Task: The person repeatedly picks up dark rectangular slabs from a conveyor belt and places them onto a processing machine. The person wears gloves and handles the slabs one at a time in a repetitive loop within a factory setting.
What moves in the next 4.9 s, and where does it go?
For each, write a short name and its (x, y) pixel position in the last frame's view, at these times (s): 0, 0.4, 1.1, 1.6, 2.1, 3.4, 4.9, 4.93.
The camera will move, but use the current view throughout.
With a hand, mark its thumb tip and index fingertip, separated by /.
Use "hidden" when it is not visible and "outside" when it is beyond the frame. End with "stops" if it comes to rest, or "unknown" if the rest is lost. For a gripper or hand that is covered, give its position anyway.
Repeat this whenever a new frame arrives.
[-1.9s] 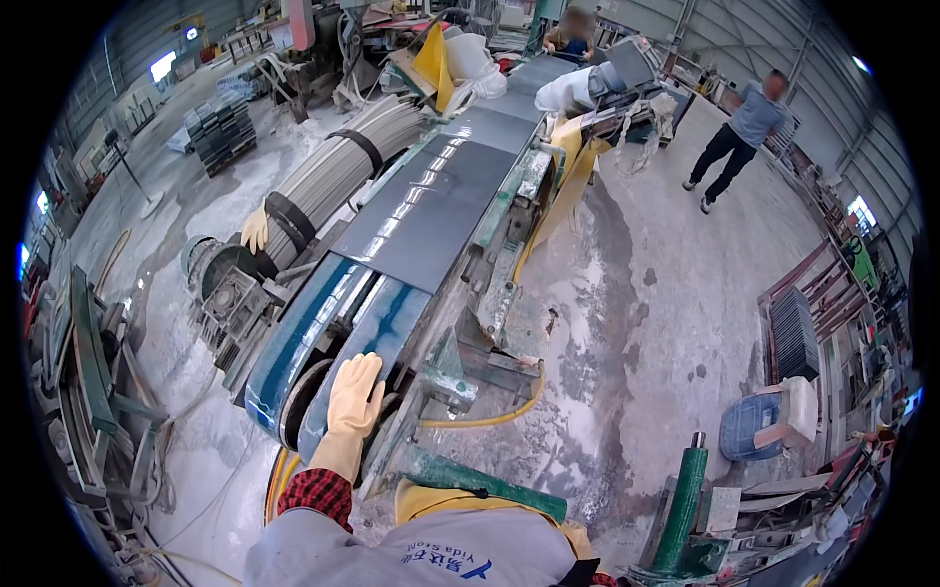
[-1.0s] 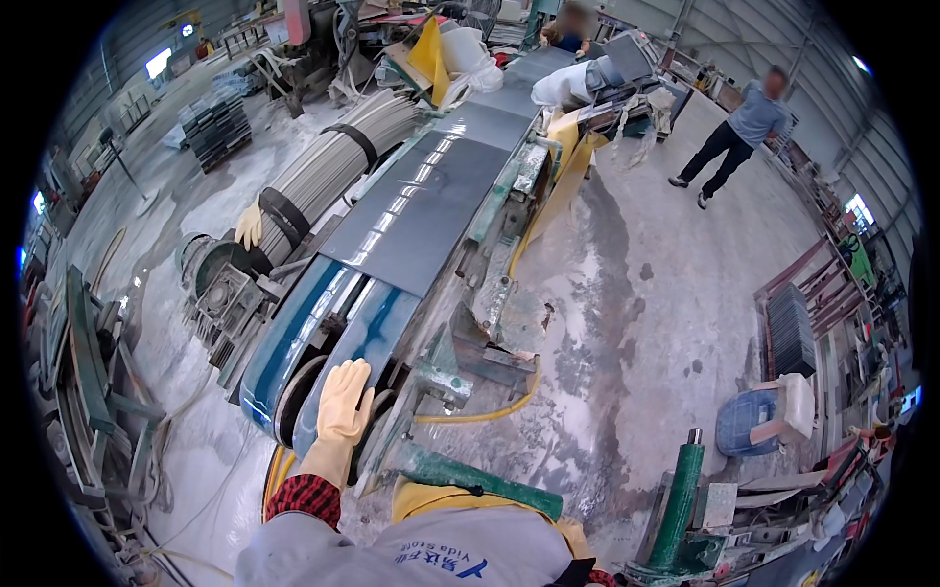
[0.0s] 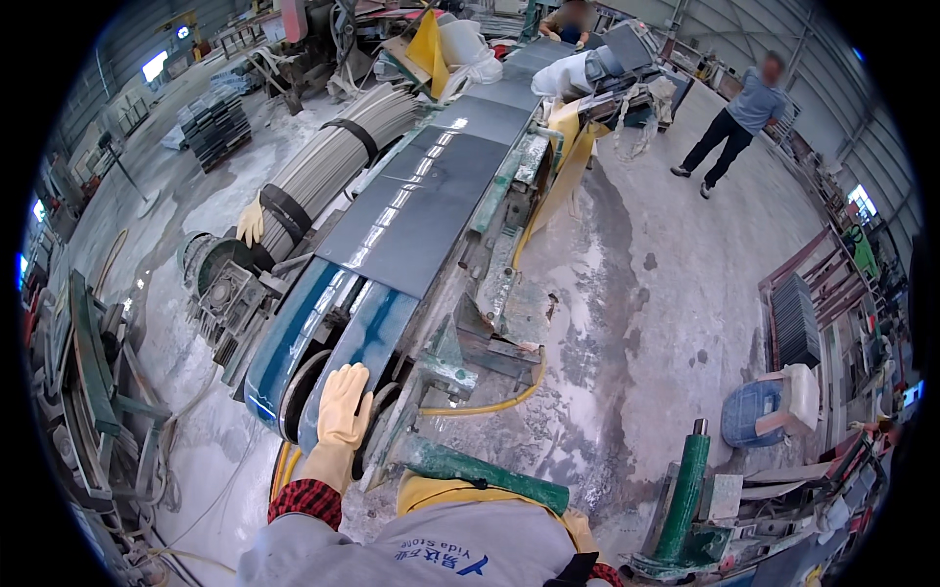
dark gray stone slab: (394, 236) (394, 236) (441, 227) (407, 229) (640, 483) outside outside outside
right hand: (562, 509)/(558, 511) (553, 518)/(557, 515) (549, 525)/(547, 523) (560, 512)/(559, 507) (612, 499)/(593, 468) outside outside outside

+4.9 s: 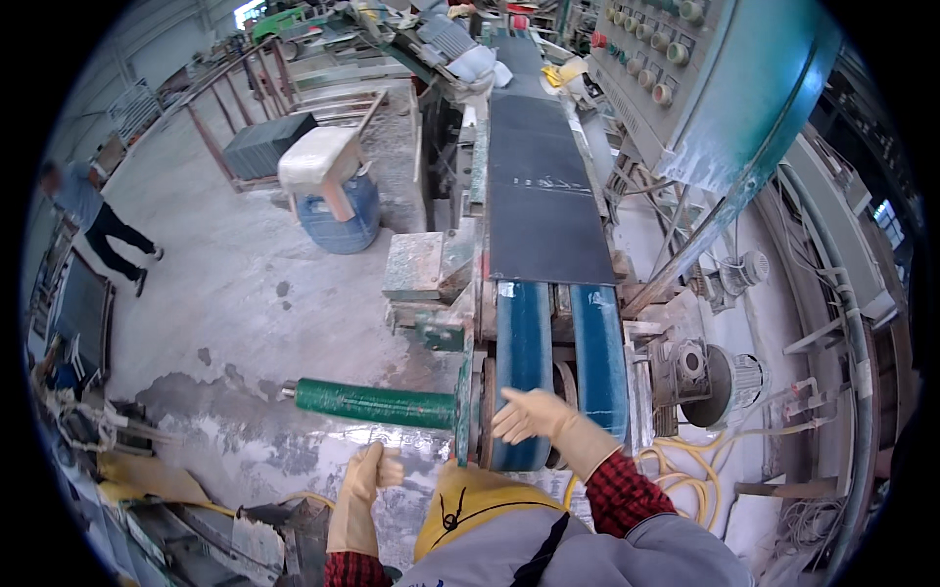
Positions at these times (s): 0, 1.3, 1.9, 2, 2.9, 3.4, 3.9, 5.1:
left hand: (379, 442)/(395, 453) outside outside outside outside outside outside outside
right hand: (505, 390)/(499, 421) (435, 505)/(434, 511) (411, 512)/(413, 514) (397, 513)/(403, 512) (360, 544)/(362, 545) (370, 526)/(372, 527) (377, 529)/(378, 528) outside

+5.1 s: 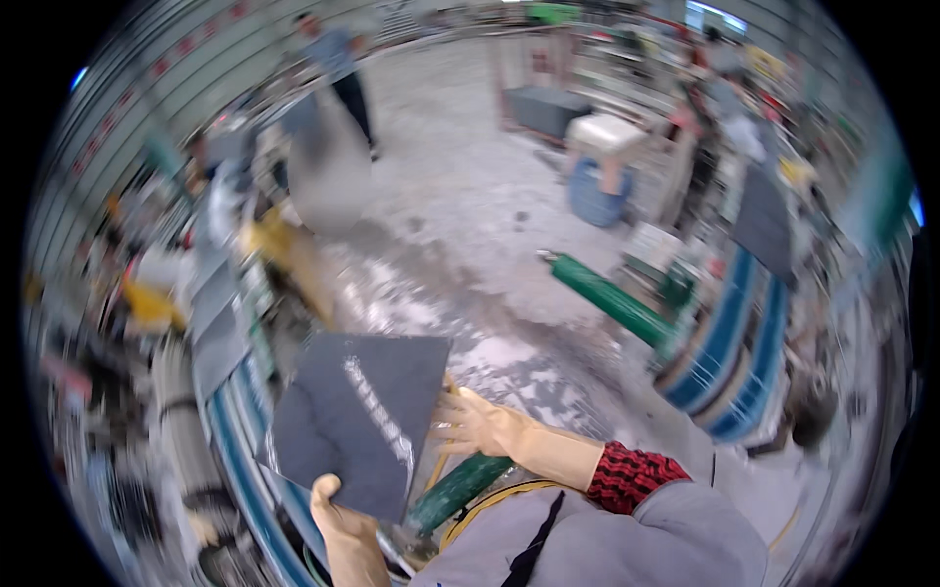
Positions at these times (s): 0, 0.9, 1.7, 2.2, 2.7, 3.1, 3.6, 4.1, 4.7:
dark gray stone slab: (361, 418) (769, 330) (764, 276) (762, 273) (761, 264) stops
left hand: (339, 486)/(339, 444) (712, 326)/(713, 319) (728, 275)/(730, 272) (723, 269)/(722, 264) (674, 268)/(665, 260) (583, 354)/(571, 348) (522, 429)/(507, 421) (385, 476)/(374, 465) (291, 481)/(279, 473)
right hand: (467, 393)/(437, 401) (752, 377)/(750, 369) (756, 325)/(757, 322) (758, 313)/(756, 312) (789, 297)/(775, 308) (690, 368)/(672, 387) (666, 441)/(659, 447) (607, 426)/(606, 432) (560, 394)/(549, 393)

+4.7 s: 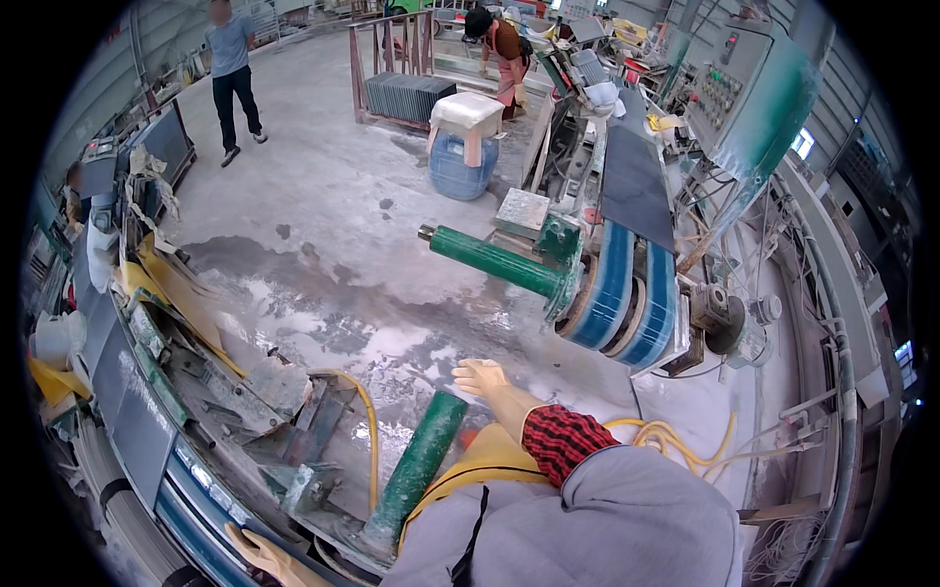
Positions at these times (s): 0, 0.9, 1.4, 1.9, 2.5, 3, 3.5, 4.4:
dark gray stone slab: (143, 440) (143, 440) (143, 440) (143, 440) (143, 440) (143, 440) (143, 440) (144, 460)
left hand: (242, 530)/(227, 526) (265, 530)/(247, 523) (269, 534)/(251, 527) (274, 537)/(256, 531) (281, 541)/(262, 535) (285, 545)/(266, 539) (203, 510)/(207, 502) (146, 472)/(146, 465)
right hand: (471, 360)/(459, 363) (423, 371)/(419, 382) (414, 386)/(415, 392) (412, 388)/(414, 392) (417, 383)/(415, 388) (417, 385)/(417, 388) (421, 386)/(423, 389) (435, 395)/(436, 398)

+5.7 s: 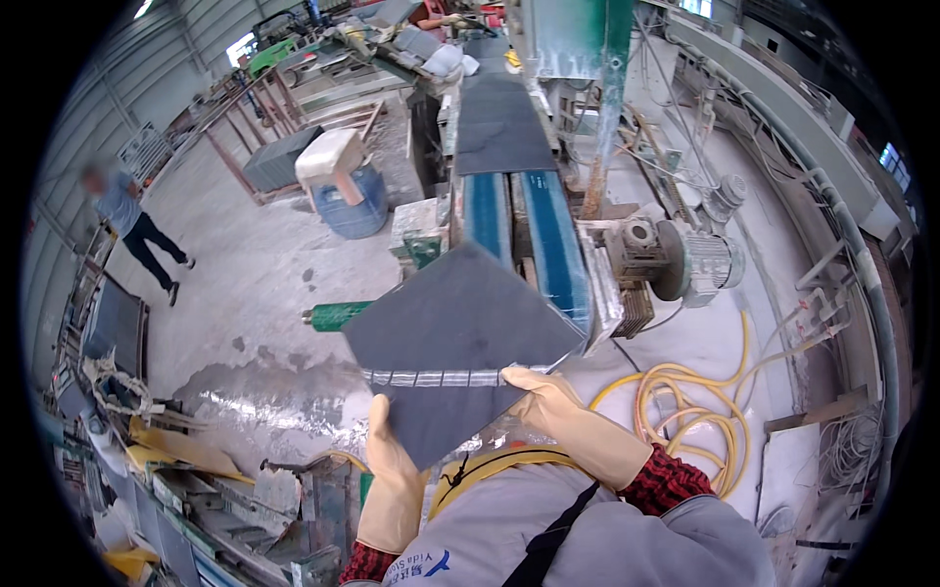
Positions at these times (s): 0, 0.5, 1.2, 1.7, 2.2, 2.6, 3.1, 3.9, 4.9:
dark gray stone slab: (455, 345) (519, 251) (509, 200) (507, 194) (486, 187) stops
left hand: (385, 398)/(405, 382) (462, 276)/(460, 265) (463, 217)/(466, 211) (461, 212)/(464, 207) (404, 261)/(391, 251) (360, 416)/(348, 410) (355, 502)/(343, 496) outside outside
right hand: (511, 373)/(498, 366) (549, 288)/(545, 280) (534, 239)/(533, 235) (530, 227)/(525, 229) (517, 199)/(512, 228) (469, 341)/(465, 364) (463, 403)/(451, 413) (390, 442)/(386, 447) (352, 472)/(359, 475)

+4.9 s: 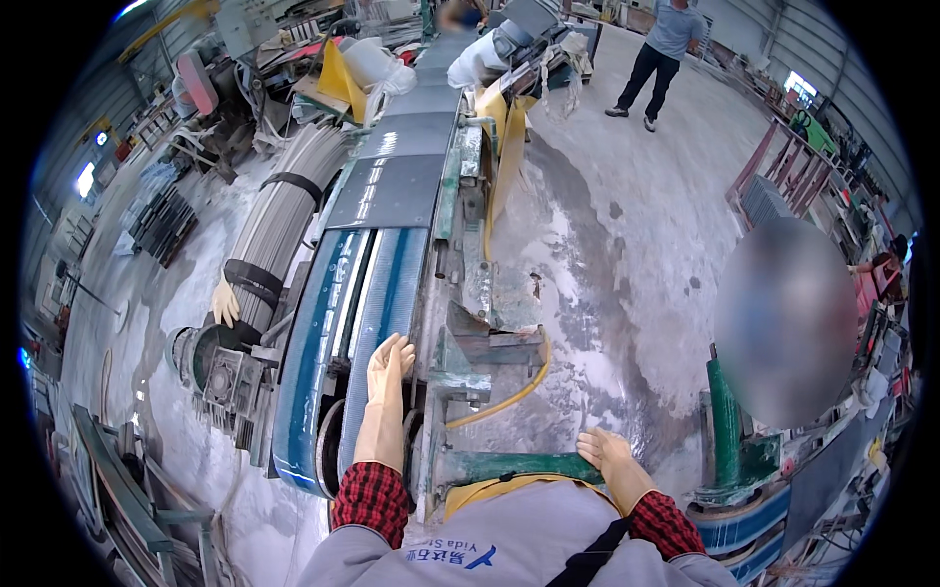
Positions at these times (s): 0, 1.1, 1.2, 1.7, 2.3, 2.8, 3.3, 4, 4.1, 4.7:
dark gray stone slab: (386, 191) (386, 191) (386, 191) (386, 191) (386, 191) (384, 207) (378, 195) (557, 339) (642, 415) (760, 567)
left hand: (395, 345)/(396, 336) (391, 357)/(391, 350) (391, 359)/(391, 351) (390, 364)/(391, 357) (364, 288)/(383, 285) (358, 244)/(365, 244) (359, 201)/(362, 200) (484, 361)/(504, 335) (575, 419)/(590, 394) (746, 529)/(751, 517)
right hand: (596, 429)/(588, 431) (595, 434)/(585, 434) (596, 435)/(587, 435) (599, 435)/(588, 433) (596, 440)/(591, 440) (613, 462)/(606, 464) (601, 437)/(594, 440) (635, 428)/(609, 405) (676, 463)/(659, 433) outside/(725, 581)

